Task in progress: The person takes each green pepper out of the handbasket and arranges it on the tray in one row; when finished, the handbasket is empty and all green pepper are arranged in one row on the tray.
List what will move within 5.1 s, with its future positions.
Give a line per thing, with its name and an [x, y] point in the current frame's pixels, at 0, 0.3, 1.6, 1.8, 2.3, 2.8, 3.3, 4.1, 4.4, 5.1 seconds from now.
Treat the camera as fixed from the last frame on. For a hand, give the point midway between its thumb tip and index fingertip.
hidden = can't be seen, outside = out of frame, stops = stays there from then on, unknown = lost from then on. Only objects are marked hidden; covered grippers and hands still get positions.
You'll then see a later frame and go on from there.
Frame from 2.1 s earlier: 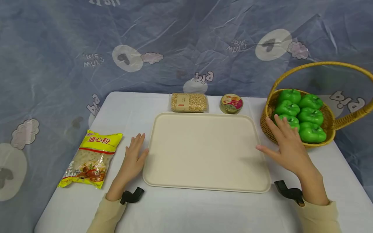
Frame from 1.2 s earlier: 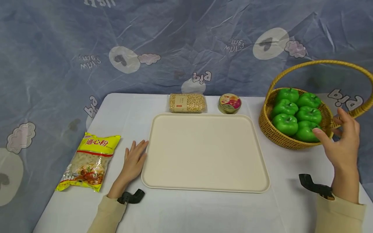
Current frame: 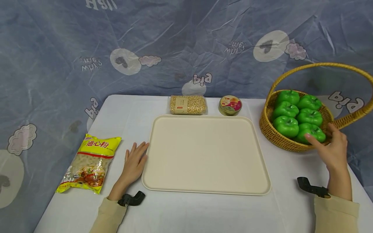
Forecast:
green bell pepper: [310, 133] [311, 133] [314, 132] [316, 131] [316, 122] [260, 120] [196, 123] [158, 131] [158, 133] [154, 135]
right hand: [323, 130] [321, 130] [323, 129] [327, 128] [329, 119] [268, 116] [199, 121] [160, 130] [160, 133] [159, 135]

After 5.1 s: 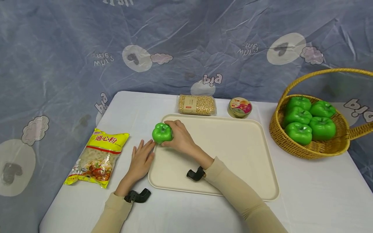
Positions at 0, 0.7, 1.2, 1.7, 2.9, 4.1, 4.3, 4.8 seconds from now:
right hand: [167, 133] [167, 133] [167, 133] [172, 131] [318, 122] [314, 127] [311, 128] [309, 129]

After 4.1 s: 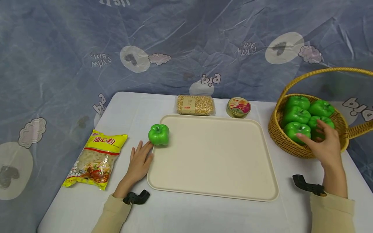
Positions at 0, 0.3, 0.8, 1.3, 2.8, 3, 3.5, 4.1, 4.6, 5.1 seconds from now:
green bell pepper: [297, 132] [297, 132] [298, 132] [298, 132] [297, 120] [275, 123] [219, 126] [188, 131] [182, 135] [180, 135]
right hand: [313, 126] [310, 127] [308, 128] [307, 128] [307, 116] [282, 119] [225, 123] [193, 128] [185, 132] [185, 134]

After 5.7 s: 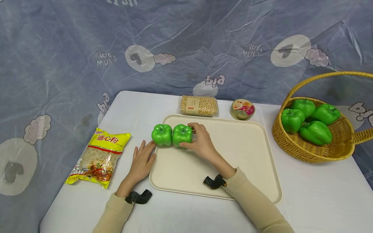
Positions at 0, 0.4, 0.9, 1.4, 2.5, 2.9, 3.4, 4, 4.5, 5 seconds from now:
green bell pepper: [316, 133] [316, 133] [316, 133] [316, 133] [316, 133] [316, 133] [316, 133] [316, 131] [317, 132] [323, 130]
right hand: [188, 134] [190, 134] [208, 134] [267, 128] [335, 119] [333, 120] [328, 120] [327, 125] [329, 126] [338, 127]

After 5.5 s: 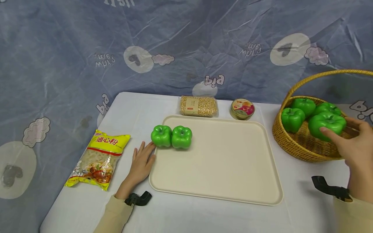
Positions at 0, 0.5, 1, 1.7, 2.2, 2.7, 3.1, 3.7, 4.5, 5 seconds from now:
green bell pepper: [327, 126] [291, 125] [243, 130] [206, 137] [203, 139] stops
right hand: [342, 123] [303, 124] [252, 130] [213, 136] [210, 138] [209, 138] [211, 136] [248, 125] [323, 109] [321, 109]

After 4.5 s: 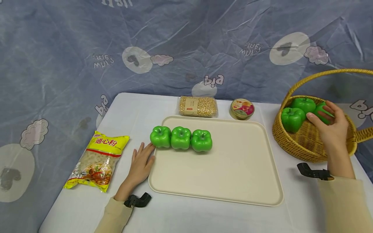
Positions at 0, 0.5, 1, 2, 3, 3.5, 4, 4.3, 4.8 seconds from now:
green bell pepper: [293, 119] [293, 119] [293, 119] [293, 119] [294, 120] [304, 116] [300, 116] [272, 128] [234, 138]
right hand: [324, 108] [321, 109] [315, 109] [305, 114] [306, 117] [317, 115] [312, 117] [284, 128] [245, 139]

